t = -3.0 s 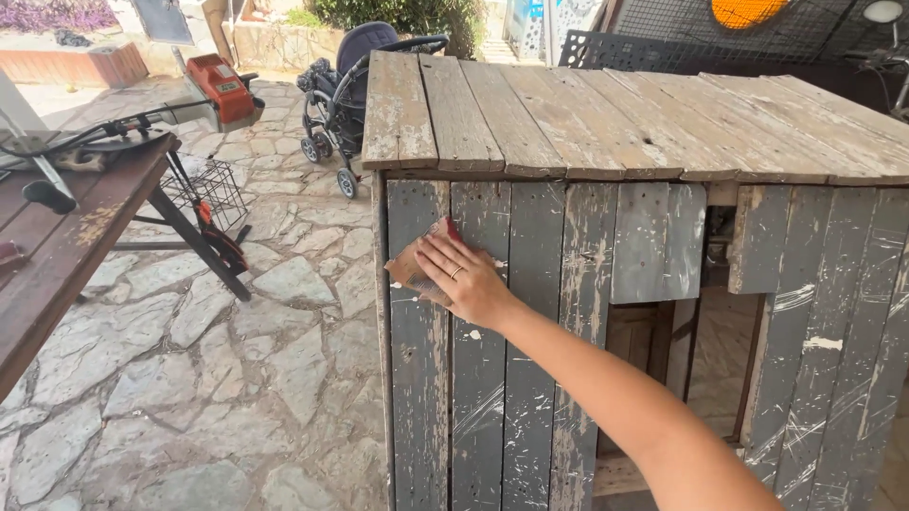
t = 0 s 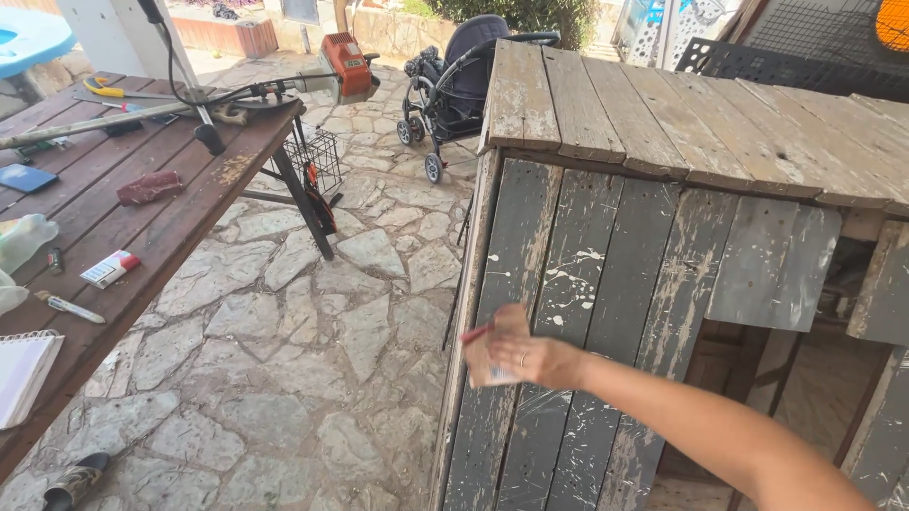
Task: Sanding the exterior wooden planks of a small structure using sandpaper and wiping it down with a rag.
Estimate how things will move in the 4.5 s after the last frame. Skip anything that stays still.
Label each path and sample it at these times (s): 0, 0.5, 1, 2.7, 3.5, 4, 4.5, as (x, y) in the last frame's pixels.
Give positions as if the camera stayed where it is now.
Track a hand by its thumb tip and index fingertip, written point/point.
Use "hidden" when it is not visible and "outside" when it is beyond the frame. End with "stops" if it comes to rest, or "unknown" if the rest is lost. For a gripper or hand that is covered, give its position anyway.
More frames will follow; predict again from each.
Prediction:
red sandpaper sheet with tan backing: (493, 346) (482, 443) (486, 454) (555, 420) (529, 246) (539, 228) (551, 366)
right hand: (503, 340)/(495, 320) (500, 461)/(472, 453) (517, 434)/(496, 421) (574, 452)/(576, 451) unknown

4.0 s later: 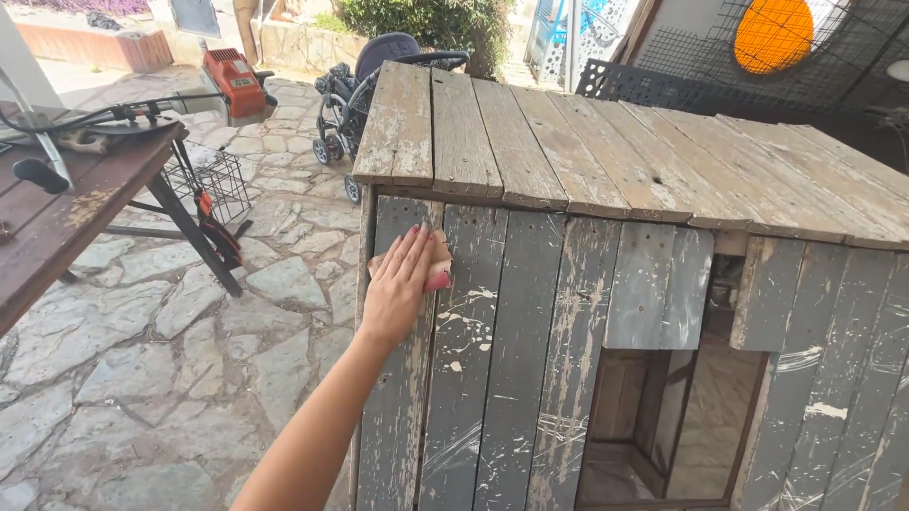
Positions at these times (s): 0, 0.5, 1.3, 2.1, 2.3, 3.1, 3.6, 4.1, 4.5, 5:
red sandpaper sheet with tan backing: (418, 261) (435, 425) (510, 510) outside outside (367, 253) (381, 249) (396, 229) (419, 245) (439, 293)
left hand: (423, 281)/(431, 252) (423, 426)/(436, 410) outside outside outside (386, 273)/(381, 241) (392, 276)/(394, 231) (400, 268)/(403, 218) (422, 278)/(427, 235) (463, 301)/(445, 267)

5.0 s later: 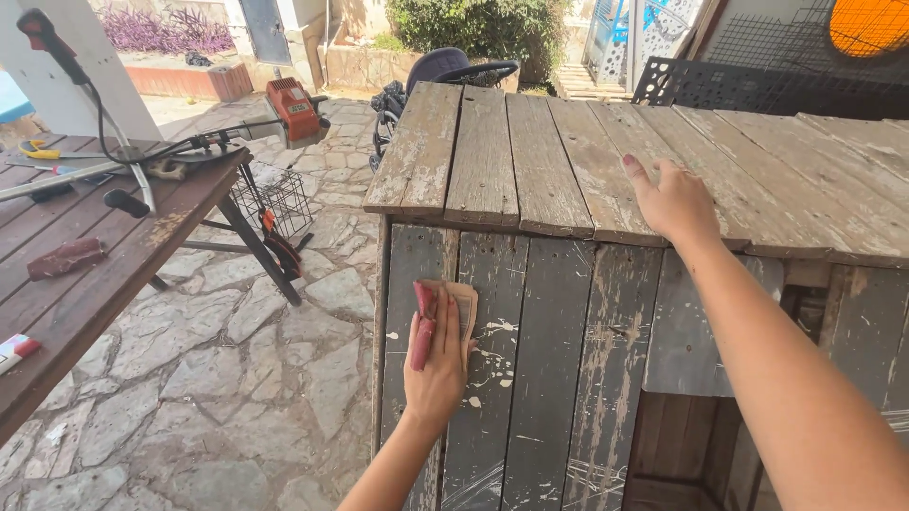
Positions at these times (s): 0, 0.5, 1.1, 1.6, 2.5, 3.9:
red sandpaper sheet with tan backing: (445, 319) (417, 259) (405, 339) (404, 276) (440, 269) (421, 277)
left hand: (471, 328)/(451, 293) (447, 287)/(424, 253) (408, 365)/(409, 322) (428, 315)/(408, 275) (460, 292)/(447, 257) (440, 300)/(429, 259)

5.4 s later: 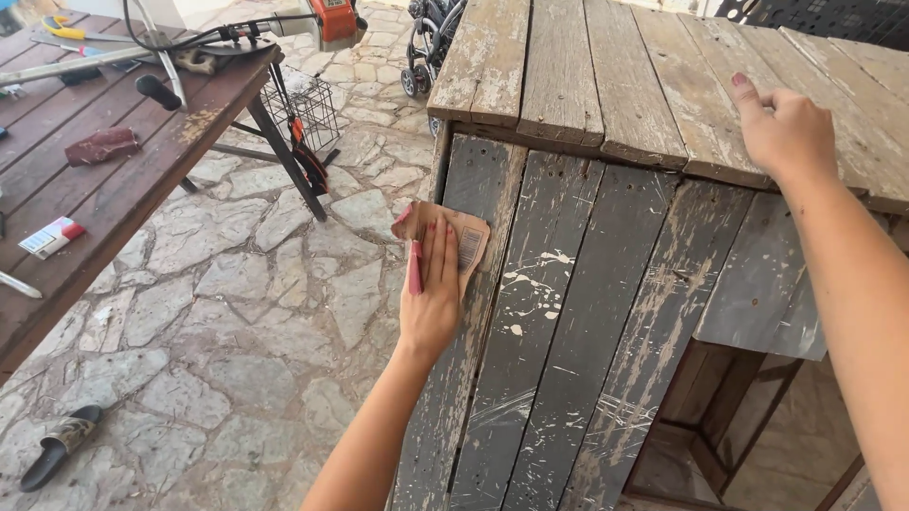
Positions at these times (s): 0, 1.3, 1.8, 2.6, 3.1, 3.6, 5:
red sandpaper sheet with tan backing: (442, 241) (471, 190) (461, 257) (484, 283) (490, 259) (461, 294) (506, 192)
left hand: (467, 281)/(452, 242) (483, 225)/(479, 186) (478, 292)/(481, 251) (478, 318)/(496, 273) (492, 293)/(500, 256) (467, 313)/(471, 269) (521, 232)/(517, 189)
right hand: (737, 76)/(744, 119) (748, 75)/(747, 127) (748, 75)/(755, 138) (761, 72)/(756, 103) (753, 76)/(743, 136) (757, 70)/(753, 135) (748, 78)/(741, 120)

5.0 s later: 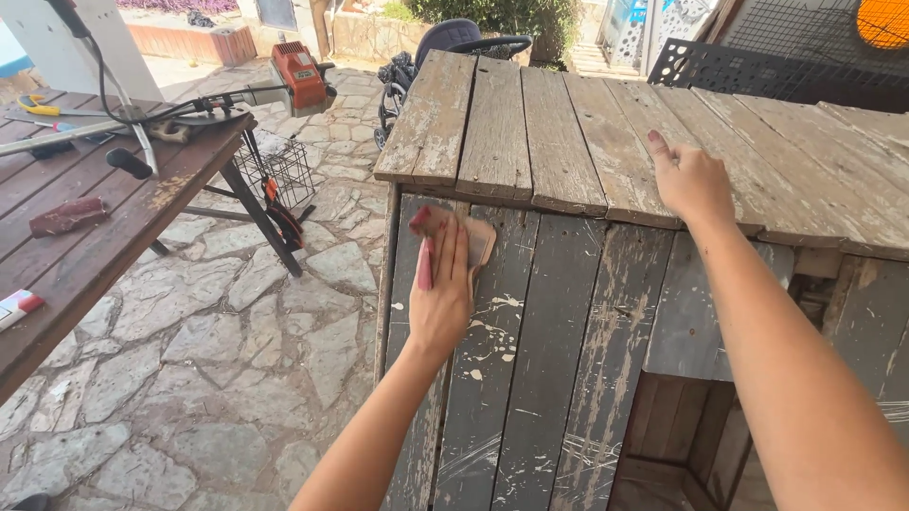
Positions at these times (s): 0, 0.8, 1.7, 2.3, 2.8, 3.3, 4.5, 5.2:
red sandpaper sheet with tan backing: (452, 241) (419, 295) (405, 279) (399, 330) (412, 262) (416, 327) (426, 303) (392, 390)
left hand: (469, 277)/(461, 238) (425, 332)/(429, 292) (433, 317)/(411, 280) (420, 347)/(406, 309) (423, 297)/(419, 254) (423, 358)/(418, 319) (454, 334)/(437, 298) (403, 417)/(396, 369)
right hand: (647, 133)/(653, 167) (648, 132)/(655, 160) (652, 135)/(657, 178) (665, 128)/(670, 179) (671, 132)/(668, 178) (676, 126)/(674, 177) stops

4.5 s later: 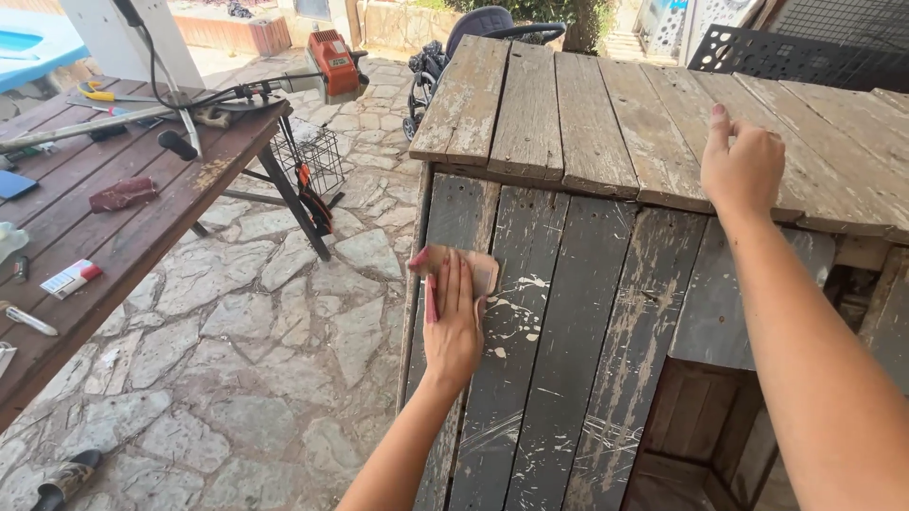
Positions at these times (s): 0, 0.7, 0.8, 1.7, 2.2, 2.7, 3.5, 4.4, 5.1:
red sandpaper sheet with tan backing: (453, 278) (418, 360) (415, 317) (464, 269) (466, 238) (437, 294) (436, 292) (453, 319) (452, 220)
left hand: (479, 309)/(464, 274) (426, 387)/(422, 340) (437, 345)/(422, 306) (492, 303)/(471, 265) (493, 280)/(477, 240) (460, 305)/(441, 270) (447, 331)/(442, 290) (492, 347)/(461, 310) (491, 260)/(463, 217)
right hand: (719, 104)/(711, 157) (718, 104)/(712, 156) (713, 104)/(710, 155) (722, 108)/(716, 156) (723, 112)/(717, 158) (727, 103)/(722, 142) (727, 106)/(723, 158) (727, 109)/(721, 149) (726, 109)/(716, 151)

